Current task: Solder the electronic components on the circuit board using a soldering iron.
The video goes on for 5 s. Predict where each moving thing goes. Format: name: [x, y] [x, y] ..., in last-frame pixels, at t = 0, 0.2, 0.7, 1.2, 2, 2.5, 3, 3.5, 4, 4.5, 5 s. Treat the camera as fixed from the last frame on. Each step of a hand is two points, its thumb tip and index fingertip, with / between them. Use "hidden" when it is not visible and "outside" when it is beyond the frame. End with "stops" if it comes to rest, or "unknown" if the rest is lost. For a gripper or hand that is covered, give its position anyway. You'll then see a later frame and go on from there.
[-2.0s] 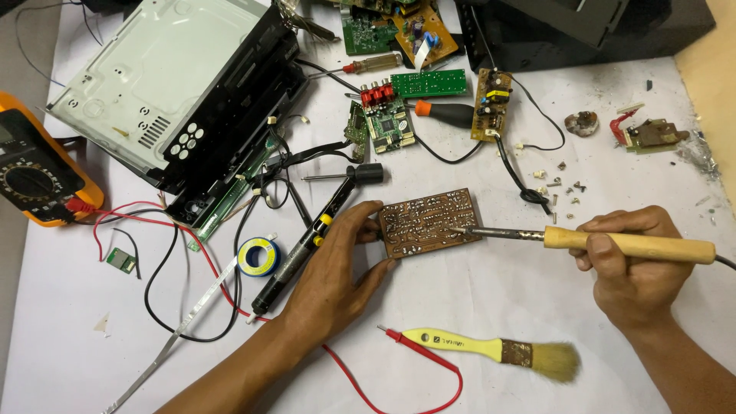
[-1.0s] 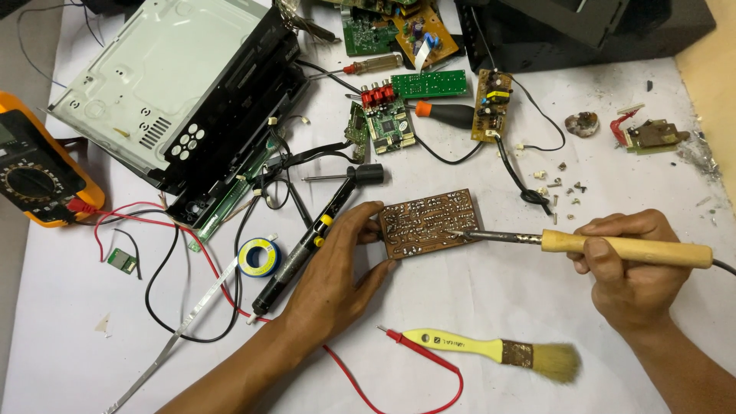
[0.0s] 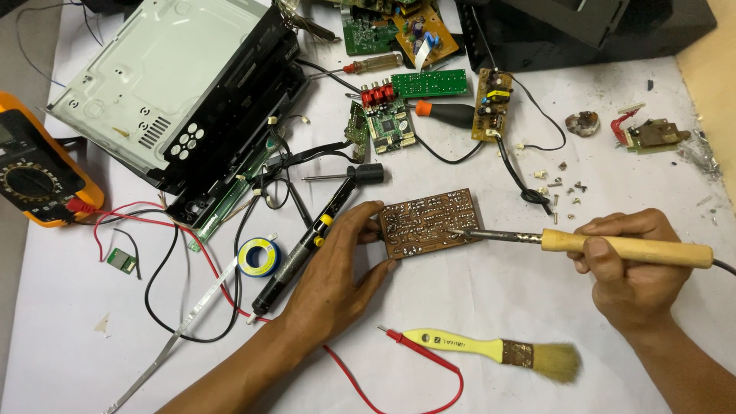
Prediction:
soldering iron with wooden handle: [584, 244] [584, 244] [595, 242] [594, 236] [600, 228] [614, 230] [618, 240] [618, 224] [613, 234] [603, 238] [598, 244]
right hand: [594, 233]/[602, 234] [594, 234]/[602, 235] [609, 231]/[617, 231] [611, 225]/[613, 225] [623, 215]/[616, 218] [633, 219]/[632, 216] [645, 230]/[641, 229] [648, 213]/[640, 218] [641, 223]/[631, 224] [628, 228]/[625, 228] [618, 230]/[614, 233]

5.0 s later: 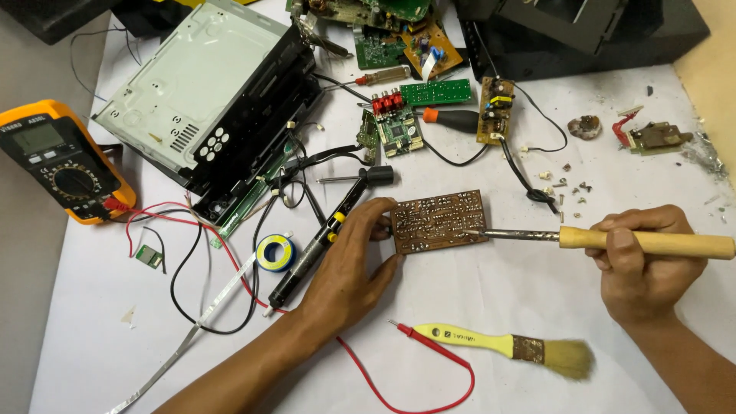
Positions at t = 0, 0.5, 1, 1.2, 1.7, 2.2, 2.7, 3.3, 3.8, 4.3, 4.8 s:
soldering iron with wooden handle: [601, 239] [600, 235] [621, 205] [621, 205] [616, 227] [609, 228] [601, 226] stops
right hand: [619, 224]/[617, 228] [614, 226]/[615, 222] [663, 199]/[639, 202] [660, 187]/[642, 205] [638, 214]/[634, 217] [632, 213]/[631, 218] [624, 211]/[621, 219] [625, 206]/[617, 216] stops

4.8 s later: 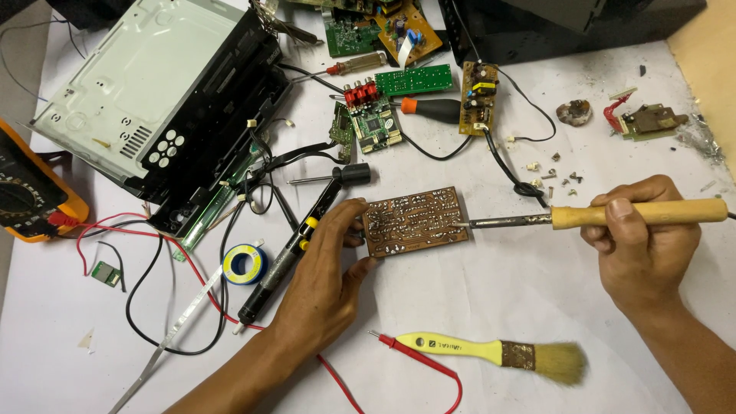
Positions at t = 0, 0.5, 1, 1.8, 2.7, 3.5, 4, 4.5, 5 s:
soldering iron with wooden handle: [593, 216] [592, 217] [591, 216] [592, 216] [591, 216] [593, 216] [613, 208] [626, 199] [631, 196]
brown rectangular circuit board: [415, 222] [415, 222] [415, 222] [415, 222] [414, 222] [415, 221] [418, 221] [413, 222] [423, 254]
black and yellow desoldering pump: [290, 251] [290, 251] [290, 251] [290, 251] [290, 251] [290, 251] [290, 251] [278, 253] [270, 250]
left hand: [369, 256]/[365, 206] [369, 257]/[365, 207] [370, 257]/[364, 206] [370, 257]/[364, 207] [370, 257]/[364, 207] [370, 257]/[364, 207] [378, 260]/[364, 209] [351, 231]/[365, 225] [414, 299]/[397, 250]
right hand: [619, 197]/[614, 209] [616, 198]/[612, 210] [616, 197]/[611, 208] [618, 197]/[613, 208] [617, 196]/[609, 208] [619, 196]/[614, 208] [648, 187]/[636, 204] [671, 177]/[660, 201] [676, 175]/[659, 200]

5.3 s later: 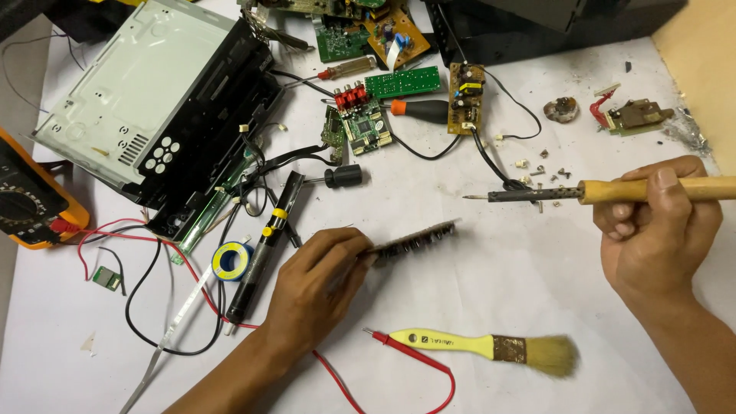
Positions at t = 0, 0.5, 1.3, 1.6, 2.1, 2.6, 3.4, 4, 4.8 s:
soldering iron with wooden handle: [616, 191] [609, 193] [613, 193] [609, 206] [604, 210] [608, 198] [600, 198] [600, 207] [581, 210]
brown rectangular circuit board: [409, 240] [389, 220] [415, 239] [417, 241] [417, 240] [403, 235] [422, 245] [421, 251] [401, 225]
left hand: [369, 256]/[368, 245] [342, 230]/[344, 217] [364, 254]/[369, 245] [363, 257]/[370, 253] [365, 258]/[370, 249] [355, 243]/[357, 236] [353, 270]/[381, 265] [394, 279]/[385, 251] [380, 264]/[364, 231]
right hand: [663, 169]/[641, 193] [652, 170]/[635, 194] [657, 170]/[637, 192] [647, 183]/[640, 199] [640, 187]/[633, 203] [654, 176]/[638, 192] [642, 175]/[635, 197] [635, 185]/[630, 198] [603, 190]/[597, 202]

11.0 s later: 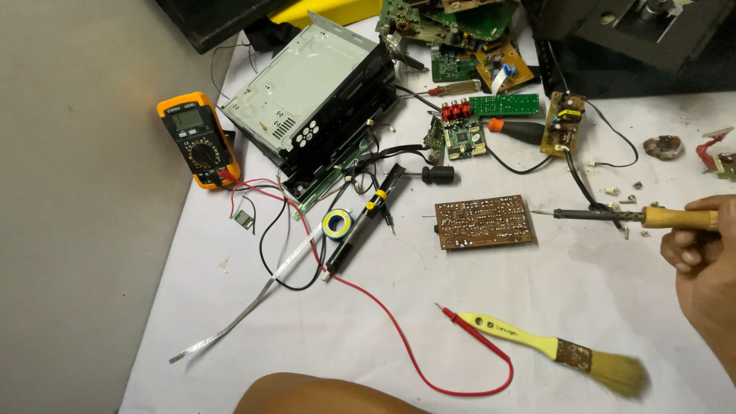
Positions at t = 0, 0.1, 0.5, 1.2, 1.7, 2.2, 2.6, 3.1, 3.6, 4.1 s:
soldering iron with wooden handle: [679, 219] [675, 219] [671, 216] [632, 234] [629, 249] [617, 263] [612, 256] stops
right hand: [727, 204]/[694, 213] [727, 203]/[693, 212] [713, 200]/[690, 214] [652, 219]/[656, 233] [644, 238]/[652, 243] [619, 255]/[640, 262] [618, 247]/[634, 251] stops

